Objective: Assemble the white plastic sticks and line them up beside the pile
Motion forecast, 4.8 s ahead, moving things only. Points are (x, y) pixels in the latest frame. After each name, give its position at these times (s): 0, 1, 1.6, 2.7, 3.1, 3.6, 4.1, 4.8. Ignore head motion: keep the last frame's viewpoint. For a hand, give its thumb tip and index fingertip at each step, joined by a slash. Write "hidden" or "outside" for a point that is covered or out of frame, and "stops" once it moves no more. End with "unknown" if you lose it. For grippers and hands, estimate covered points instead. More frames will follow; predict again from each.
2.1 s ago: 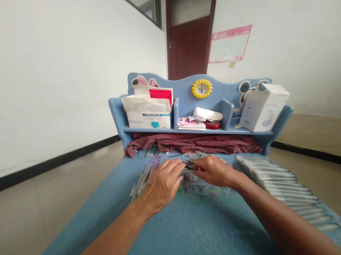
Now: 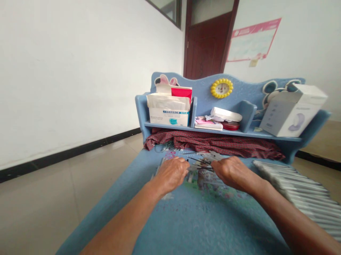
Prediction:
white plastic pen barrel: (189, 166) (181, 150) (189, 156) (198, 168) (199, 169) (199, 167) (200, 166) (195, 165)
left hand: (186, 171)/(186, 174) (181, 154)/(183, 155) (188, 161)/(190, 164) (196, 173)/(196, 177) (196, 174)/(196, 177) (197, 171)/(197, 173) (197, 171)/(196, 175) (192, 168)/(192, 173)
right hand: (218, 168)/(218, 172) (189, 160)/(190, 159) (202, 154)/(202, 158) (205, 164)/(207, 168) (206, 164)/(210, 172) (204, 163)/(210, 172) (204, 162)/(210, 170) (207, 166)/(206, 169)

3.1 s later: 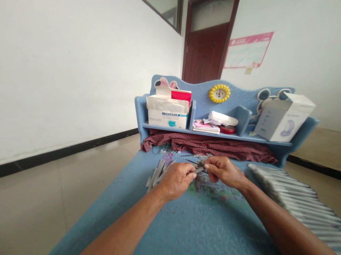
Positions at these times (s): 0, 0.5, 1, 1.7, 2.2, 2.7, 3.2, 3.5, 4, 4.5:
right hand: (204, 166)/(208, 174) (202, 165)/(208, 174) (203, 164)/(208, 172) (205, 169)/(204, 171) (195, 174)/(197, 174) (229, 169)/(225, 169) (228, 169)/(225, 168) (231, 168)/(226, 169) (225, 172)/(222, 175) (214, 173)/(212, 176)

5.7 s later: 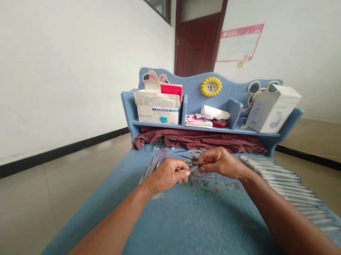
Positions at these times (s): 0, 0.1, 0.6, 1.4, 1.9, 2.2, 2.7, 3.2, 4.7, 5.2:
white plastic pen barrel: (192, 169) (193, 169) (192, 170) (191, 169) (192, 170) (192, 170) (192, 168) (188, 166) (193, 158) (183, 158)
left hand: (189, 174)/(190, 178) (189, 174)/(190, 179) (188, 176)/(189, 181) (187, 175)/(188, 180) (188, 175)/(188, 180) (188, 176)/(188, 179) (189, 172)/(190, 172) (178, 158)/(175, 163) (176, 154)/(175, 156) (171, 151)/(168, 154)
right hand: (200, 172)/(200, 169) (200, 171)/(200, 169) (198, 167)/(203, 176) (197, 165)/(203, 173) (197, 165)/(203, 173) (197, 167)/(204, 174) (197, 165)/(201, 170) (205, 164)/(208, 168) (209, 160)/(211, 163) (197, 163)/(203, 170)

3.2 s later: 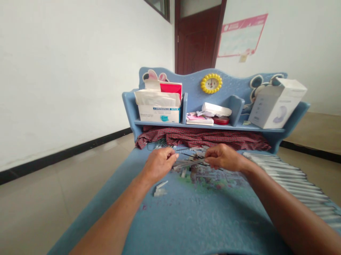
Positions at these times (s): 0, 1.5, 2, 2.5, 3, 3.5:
white plastic pen barrel: (189, 164) (194, 156) (184, 155) (186, 156) (189, 154) (268, 151)
left hand: (178, 156)/(176, 161) (177, 152)/(176, 153) (171, 149)/(168, 152) (173, 150)/(170, 153) (179, 149)/(179, 154) (193, 162)/(187, 166)
right hand: (206, 161)/(209, 165) (209, 158)/(212, 160) (197, 161)/(203, 167) (197, 159)/(200, 166) (201, 157)/(200, 157) (289, 159)/(283, 160)

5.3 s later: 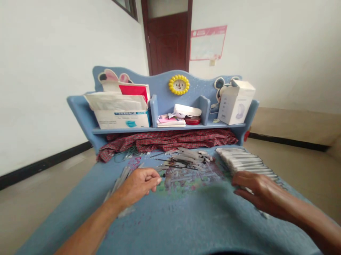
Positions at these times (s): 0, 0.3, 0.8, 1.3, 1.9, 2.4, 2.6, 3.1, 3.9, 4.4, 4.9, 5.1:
white plastic pen barrel: (160, 178) (157, 172) (157, 172) (162, 170) (161, 173) (162, 175) (163, 177) (164, 179) (152, 163) (155, 167) stops
thin black pen refill: hidden hidden hidden hidden (185, 169) (182, 174) (182, 175) (179, 177) hidden hidden hidden hidden
left hand: (162, 179)/(159, 185) (157, 177)/(155, 184) (155, 176)/(154, 182) (160, 179)/(163, 180) (156, 178)/(160, 178) (157, 179)/(163, 179) (159, 181)/(164, 181) (160, 184)/(164, 185) (154, 168)/(155, 164) (155, 171)/(158, 166) (156, 173)/(158, 169) (154, 173)/(157, 170)

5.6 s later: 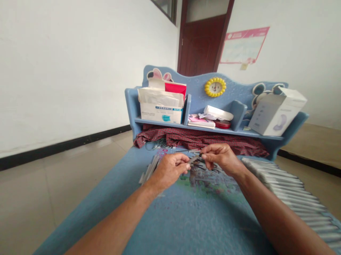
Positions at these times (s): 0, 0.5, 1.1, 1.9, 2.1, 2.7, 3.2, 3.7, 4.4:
right hand: (203, 157)/(201, 156) (200, 160)/(199, 160) (198, 162)/(199, 164) (197, 158)/(203, 169) (197, 156)/(203, 169) (197, 157)/(202, 168) (199, 164)/(198, 162) (191, 174)/(192, 175) (216, 164)/(211, 166)

